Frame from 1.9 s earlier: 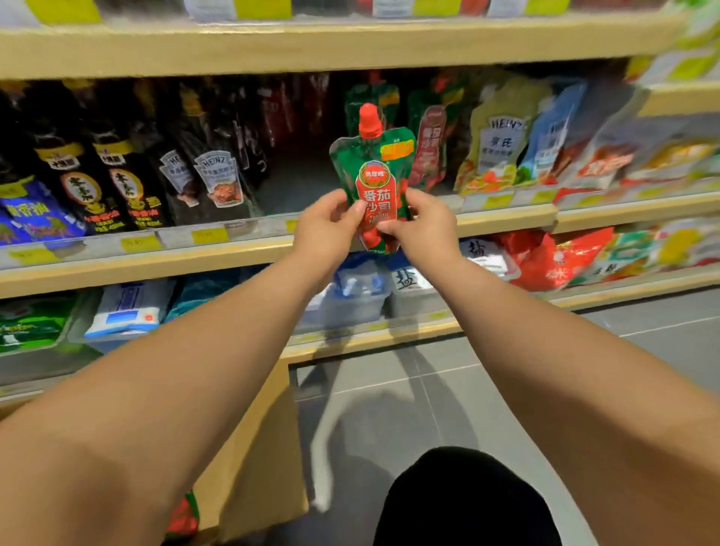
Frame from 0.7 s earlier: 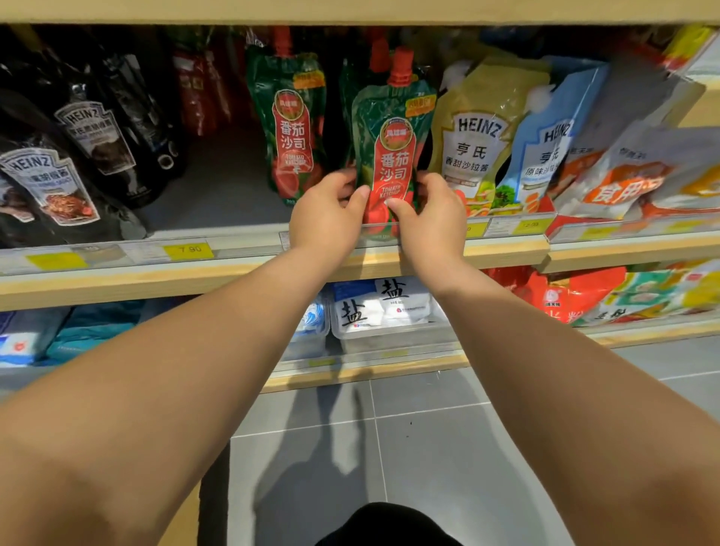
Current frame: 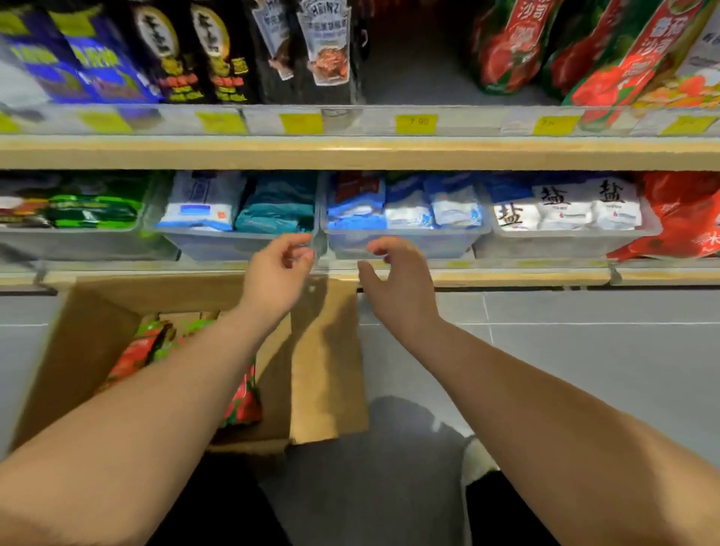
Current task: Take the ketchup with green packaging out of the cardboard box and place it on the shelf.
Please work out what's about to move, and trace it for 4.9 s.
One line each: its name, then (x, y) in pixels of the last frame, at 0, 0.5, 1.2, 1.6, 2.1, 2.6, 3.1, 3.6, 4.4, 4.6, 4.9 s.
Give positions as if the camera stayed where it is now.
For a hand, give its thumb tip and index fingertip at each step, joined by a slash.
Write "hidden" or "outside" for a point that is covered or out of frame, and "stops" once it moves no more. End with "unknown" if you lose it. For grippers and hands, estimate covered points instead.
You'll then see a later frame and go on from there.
green ketchup pouch with red cap: hidden (213, 385) (236, 381) (241, 378) (220, 358) (285, 258) (511, 85) (575, 25) (577, 12) (583, 13) (580, 19)
left hand: (310, 252)/(312, 239) (218, 354)/(210, 343) (241, 341)/(228, 341) (253, 350)/(236, 343) (232, 335)/(212, 314) (295, 232)/(251, 194) (508, 81)/(477, 36) (570, 32)/(532, 10) (561, 41)/(519, 26) (543, 63)/(518, 36) (423, 145)/(414, 128)
right hand: (362, 263)/(366, 249) (226, 387)/(237, 369) (233, 406)/(247, 388) (243, 399)/(258, 373) (233, 387)/(250, 351) (315, 306)/(317, 260) (505, 145)/(507, 107) (568, 77)/(564, 44) (568, 73)/(589, 53) (557, 94)/(585, 61) (461, 164)/(466, 142)

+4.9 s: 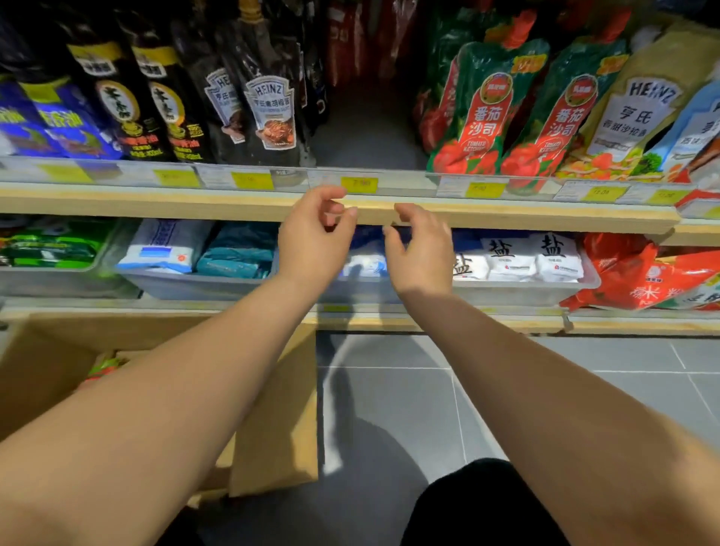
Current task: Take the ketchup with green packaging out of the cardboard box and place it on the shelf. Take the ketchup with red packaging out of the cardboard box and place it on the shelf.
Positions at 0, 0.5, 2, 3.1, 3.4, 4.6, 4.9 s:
red ketchup pouch with gold cap: (59, 418) (59, 418) (88, 428) (368, 117) (375, 119) (347, 81) (344, 79)
left hand: (353, 207)/(346, 192) (73, 392)/(76, 382) (87, 431)/(89, 430) (339, 165)/(330, 149) (347, 140)/(339, 124) (343, 158)/(334, 143) (343, 159)/(333, 144)
right hand: (391, 225)/(397, 204) (129, 385)/(141, 366) (101, 436)/(118, 435) (369, 187)/(367, 151) (383, 153)/(375, 134) (368, 143)/(373, 139) (364, 138)/(365, 133)

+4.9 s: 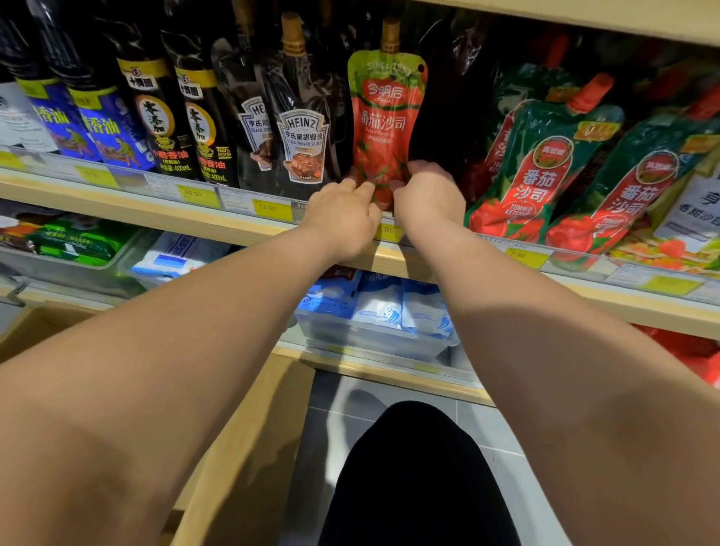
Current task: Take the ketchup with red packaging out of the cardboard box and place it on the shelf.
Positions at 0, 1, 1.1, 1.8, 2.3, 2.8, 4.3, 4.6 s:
red ketchup pouch with gold cap: (67, 398) (67, 398) (67, 398) (82, 400) (78, 390) (175, 274) (448, 144) (452, 143)
left hand: (372, 200)/(365, 182) (86, 416)/(83, 395) (64, 419)/(56, 403) (36, 410)/(38, 407) (67, 408)/(59, 412) (148, 318)/(149, 291) (416, 190)/(404, 166) (406, 199)/(410, 177)
right hand: (398, 181)/(401, 176) (135, 412)/(145, 397) (114, 421)/(124, 410) (60, 417)/(66, 421) (85, 435)/(88, 420) (178, 337)/(185, 301) (451, 197)/(466, 191) (447, 208)/(450, 196)

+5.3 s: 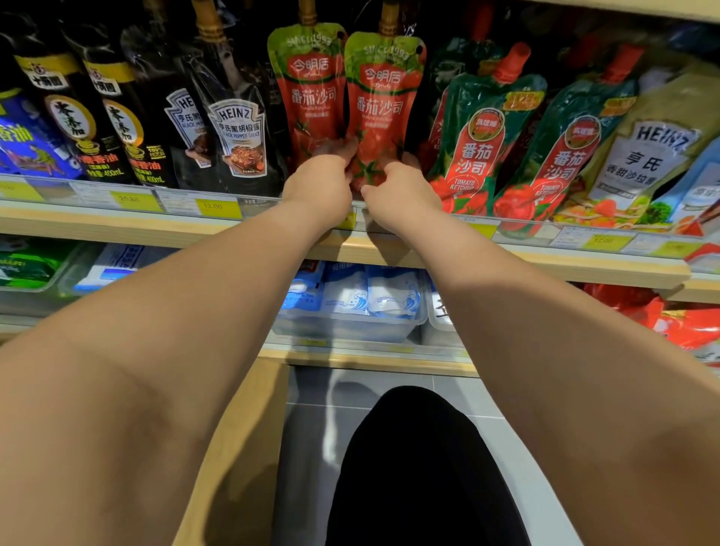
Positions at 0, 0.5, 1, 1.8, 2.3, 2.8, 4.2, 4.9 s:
red ketchup pouch with gold cap: (106, 495) (106, 495) (106, 495) (99, 477) (96, 458) (135, 357) (334, 116) (323, 107)
left hand: (344, 174)/(348, 158) (287, 234)/(291, 208) (57, 425)/(60, 406) (34, 472)/(37, 483) (57, 459)/(60, 475) (115, 381)/(111, 395) (323, 190)/(307, 149) (322, 188)/(308, 164)
right hand: (368, 182)/(381, 175) (321, 241)/(306, 217) (117, 406)/(110, 391) (34, 507)/(77, 487) (60, 499)/(92, 469) (142, 421)/(148, 372) (343, 173)/(357, 169) (348, 185)/(340, 164)

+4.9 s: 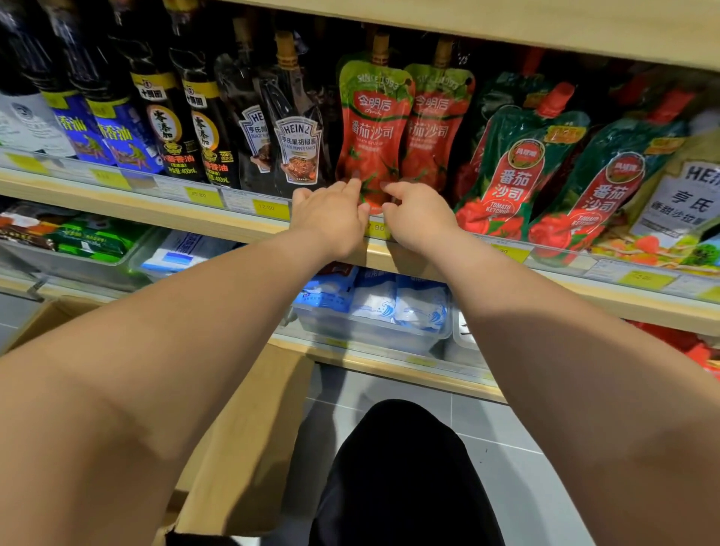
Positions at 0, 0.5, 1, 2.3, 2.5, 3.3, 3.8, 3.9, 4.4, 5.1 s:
red ketchup pouch with gold cap: hidden hidden hidden (67, 425) (57, 416) (193, 279) (360, 176) (400, 162) (421, 151) (433, 143)
left hand: (364, 199)/(354, 176) (337, 232)/(336, 203) (142, 346)/(146, 321) (67, 428)/(71, 430) (66, 418)/(64, 421) (188, 315)/(176, 289) (361, 228)/(332, 183) (392, 210)/(367, 163) (408, 193)/(389, 169) (392, 205)/(401, 193)
right hand: (388, 199)/(383, 178) (375, 220)/(371, 195) (175, 341)/(172, 319) (70, 450)/(97, 437) (63, 442)/(75, 420) (204, 344)/(222, 293) (368, 234)/(394, 192) (406, 214)/(427, 175) (435, 202)/(438, 200) (422, 205)/(422, 204)

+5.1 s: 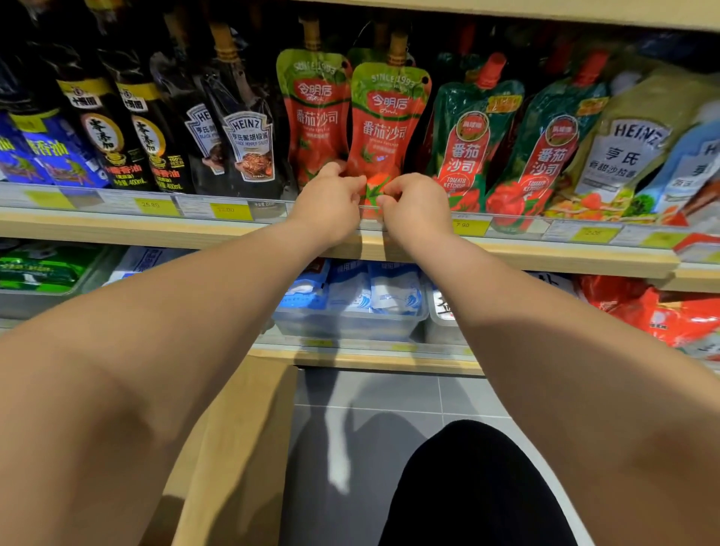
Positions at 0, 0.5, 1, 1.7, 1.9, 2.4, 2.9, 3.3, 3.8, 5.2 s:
red ketchup pouch with gold cap: (121, 477) (121, 477) (121, 477) (121, 477) (121, 477) (118, 474) (113, 461) (129, 425) (210, 324) (324, 140)
left hand: (354, 192)/(361, 181) (355, 187)/(361, 172) (318, 220)/(321, 196) (48, 417)/(61, 402) (56, 448)/(66, 439) (85, 484)/(104, 474) (95, 460)/(94, 465) (120, 444)/(105, 433) (206, 363)/(185, 338) (313, 179)/(292, 159)
right hand: (383, 189)/(383, 189) (384, 192)/(388, 205) (346, 234)/(338, 217) (92, 405)/(101, 389) (94, 436)/(106, 430) (107, 491)/(113, 487) (77, 491)/(111, 473) (115, 471)/(151, 428) (214, 384)/(220, 344) (345, 178)/(356, 173)

